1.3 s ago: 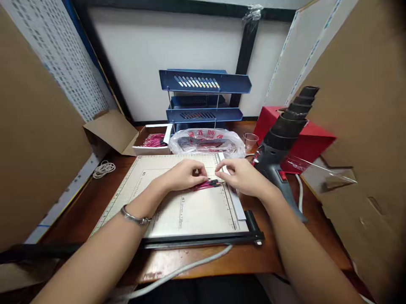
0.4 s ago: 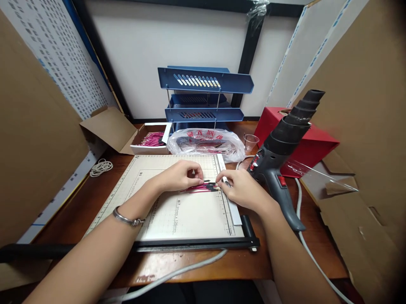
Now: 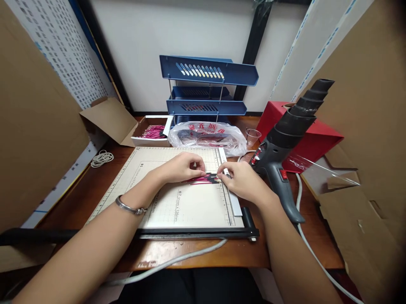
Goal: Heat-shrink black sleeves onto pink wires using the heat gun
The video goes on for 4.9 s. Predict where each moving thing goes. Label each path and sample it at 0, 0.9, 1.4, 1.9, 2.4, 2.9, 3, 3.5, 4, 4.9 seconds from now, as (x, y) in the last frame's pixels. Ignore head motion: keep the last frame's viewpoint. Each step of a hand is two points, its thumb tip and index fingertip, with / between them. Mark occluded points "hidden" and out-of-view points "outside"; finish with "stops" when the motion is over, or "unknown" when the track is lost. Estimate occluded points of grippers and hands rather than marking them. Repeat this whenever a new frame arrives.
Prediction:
right hand: (222, 175)/(218, 177) (221, 179)/(219, 180) (220, 178)/(218, 180) (219, 178)/(219, 181) (219, 177)/(218, 181) (218, 177)/(218, 181) (217, 177)/(217, 181) (218, 177)/(219, 180) (217, 177)/(219, 181) (218, 187)/(216, 189)

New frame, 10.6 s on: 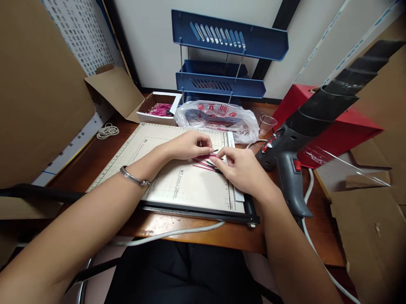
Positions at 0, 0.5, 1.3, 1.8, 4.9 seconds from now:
bunch of pink wires with black sleeves: (205, 161) (206, 163) (207, 162) (209, 162) (212, 167)
right hand: (212, 159)/(214, 165) (211, 158)/(215, 164) (208, 177)/(210, 171) (222, 155)/(220, 155) unknown

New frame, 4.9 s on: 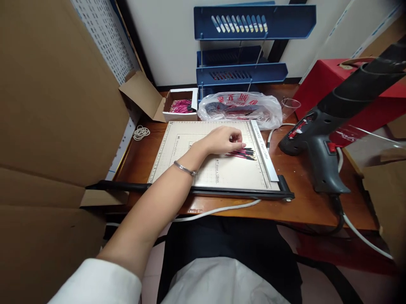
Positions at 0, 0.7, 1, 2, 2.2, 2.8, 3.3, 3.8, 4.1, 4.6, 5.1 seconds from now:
bunch of pink wires with black sleeves: (241, 153) (240, 153) (239, 153) (238, 150) (245, 151) (242, 151) (246, 151) (246, 151) (246, 152) (248, 153) (252, 155)
left hand: (242, 146)/(237, 148) (242, 146)/(236, 148) (243, 152)/(240, 142) (262, 172)/(254, 151) (261, 171)/(251, 146) (262, 174)/(252, 152) (255, 161)/(252, 149) (248, 152)/(246, 156) (246, 150)/(245, 155) (248, 151)/(248, 157) (254, 153)/(252, 157)

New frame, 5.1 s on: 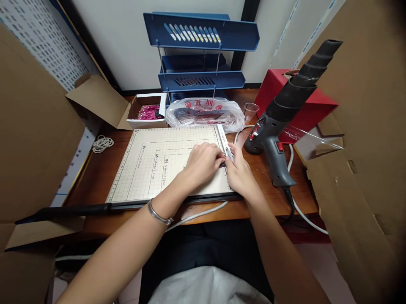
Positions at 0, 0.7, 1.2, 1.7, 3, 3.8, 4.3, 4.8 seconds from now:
bunch of pink wires with black sleeves: (220, 160) (215, 160) (214, 155) (219, 158) (216, 160) (211, 156) (215, 155) (215, 155)
left hand: (222, 158)/(221, 162) (219, 166)/(219, 149) (227, 169)/(223, 151) (225, 167)/(220, 150) (220, 165)/(219, 146) (229, 173)/(228, 159) (228, 167)/(220, 149) (231, 168)/(224, 151)
right hand: (227, 157)/(226, 144) (225, 161)/(224, 145) (228, 160)/(225, 146) (227, 162)/(224, 146) (228, 161)/(225, 146) (228, 160)/(225, 146) (272, 156)/(281, 138) (269, 156)/(279, 137)

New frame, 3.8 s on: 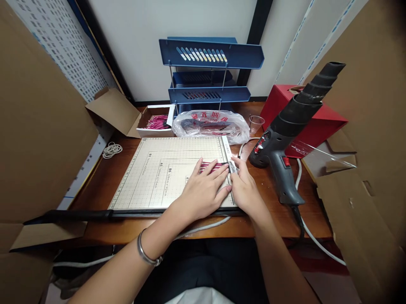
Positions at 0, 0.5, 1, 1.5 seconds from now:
left hand: (232, 186)/(232, 171) (231, 180)/(224, 161) (234, 181)/(227, 162) (214, 182)/(208, 157)
right hand: (232, 173)/(229, 158) (277, 171)/(287, 153) (274, 171)/(285, 151) (298, 144)/(268, 146)

